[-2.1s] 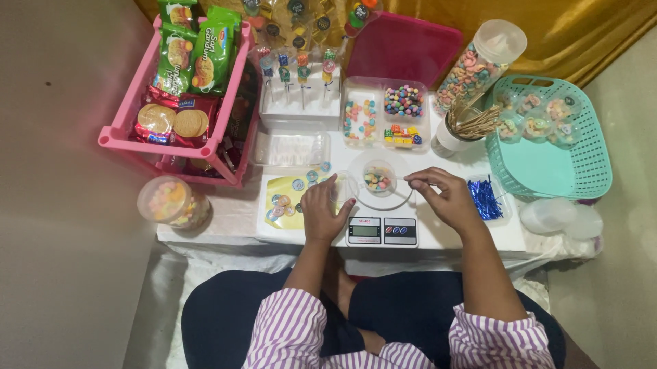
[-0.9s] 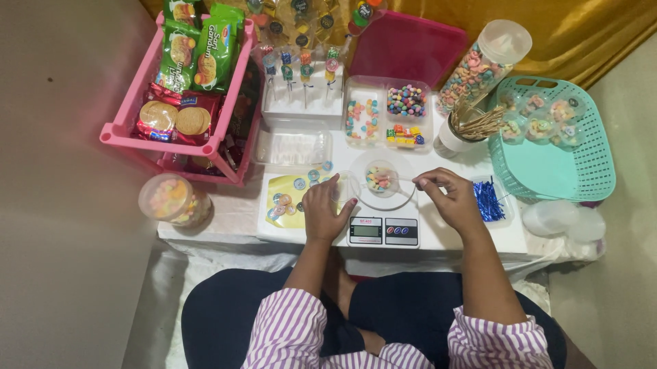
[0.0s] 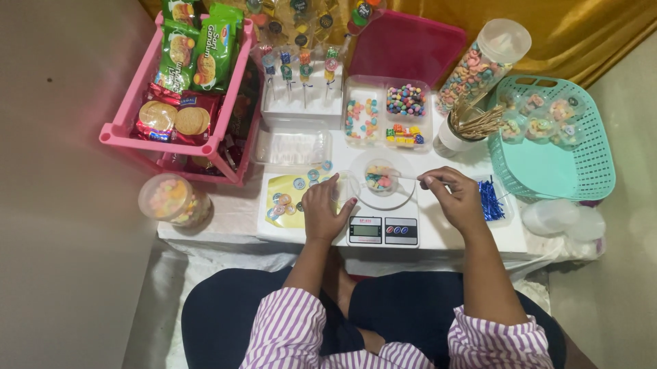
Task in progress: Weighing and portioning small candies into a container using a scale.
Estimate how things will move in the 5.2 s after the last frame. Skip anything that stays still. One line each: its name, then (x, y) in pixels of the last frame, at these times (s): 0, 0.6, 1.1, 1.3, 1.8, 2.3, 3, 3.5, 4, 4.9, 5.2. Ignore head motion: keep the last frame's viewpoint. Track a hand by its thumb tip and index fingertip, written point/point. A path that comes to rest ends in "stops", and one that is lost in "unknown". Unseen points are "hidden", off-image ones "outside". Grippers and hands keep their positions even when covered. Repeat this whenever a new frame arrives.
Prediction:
small clear plastic spoon: (402, 176) (403, 177) (404, 182) (404, 178) (407, 176) (413, 166) (379, 123) (374, 132) (384, 137) (404, 182) (411, 178)
right hand: (428, 178)/(421, 181) (426, 179)/(419, 182) (425, 180)/(419, 184) (425, 178)/(418, 181) (430, 178)/(422, 181) (437, 164)/(428, 164) (396, 121)/(390, 120) (397, 125)/(389, 127) (416, 129)/(406, 131) (423, 178)/(419, 176) (432, 175)/(426, 174)

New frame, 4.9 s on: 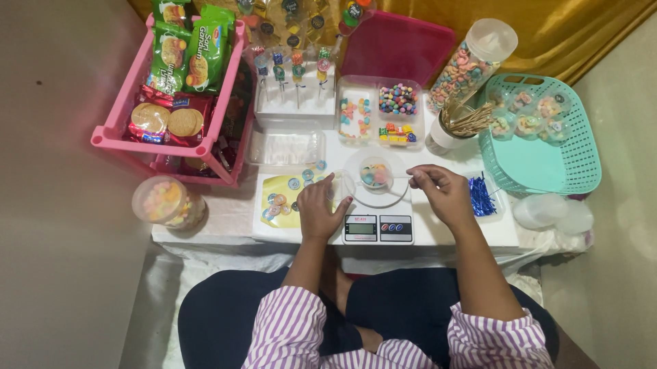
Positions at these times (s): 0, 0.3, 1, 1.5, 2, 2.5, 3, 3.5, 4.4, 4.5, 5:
small clear plastic spoon: (397, 177) (404, 174) (411, 170) (398, 182) (407, 178) (375, 136) (386, 149) stops
small clear cup of pastel candies: (375, 174) (375, 174) (375, 174) (375, 174) (375, 174) (375, 174) (375, 174) (375, 174) (382, 186) (382, 185) (379, 181)
left hand: (351, 198)/(332, 176) (351, 198)/(332, 176) (351, 198)/(332, 178) (350, 198)/(332, 176) (350, 199)/(330, 174) (350, 199)/(329, 175) (347, 201)/(327, 176) (348, 203)/(328, 178) (353, 210)/(339, 180) (355, 210)/(342, 178) (353, 199)/(329, 156)
right hand: (416, 173)/(412, 171) (425, 170)/(419, 169) (432, 168)/(425, 167) (416, 179)/(412, 180) (430, 171)/(422, 173) (386, 138)/(383, 129) (403, 169)/(408, 149) (391, 214)/(401, 188) (395, 192)/(396, 178) (397, 192)/(396, 179) (395, 184)/(395, 178)

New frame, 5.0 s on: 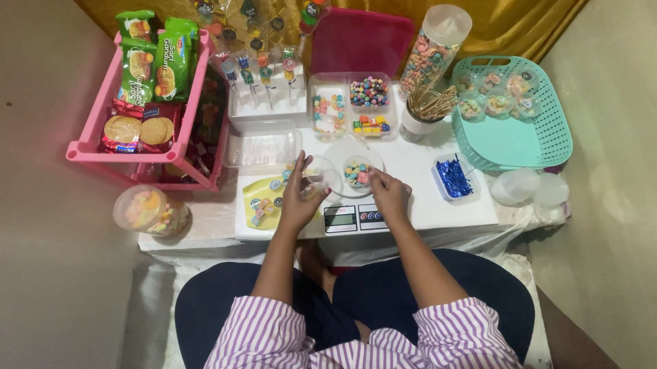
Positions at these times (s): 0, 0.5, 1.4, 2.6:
round clear plastic lid: (322, 177) (347, 172) (354, 170) (355, 170)
left hand: (327, 191)/(300, 152) (352, 192)/(355, 153) (358, 186)/(353, 158) (358, 182)/(354, 153)
right hand: (373, 175)/(374, 169) (367, 173)/(366, 166) (363, 172)/(368, 170) (369, 162)/(367, 173)

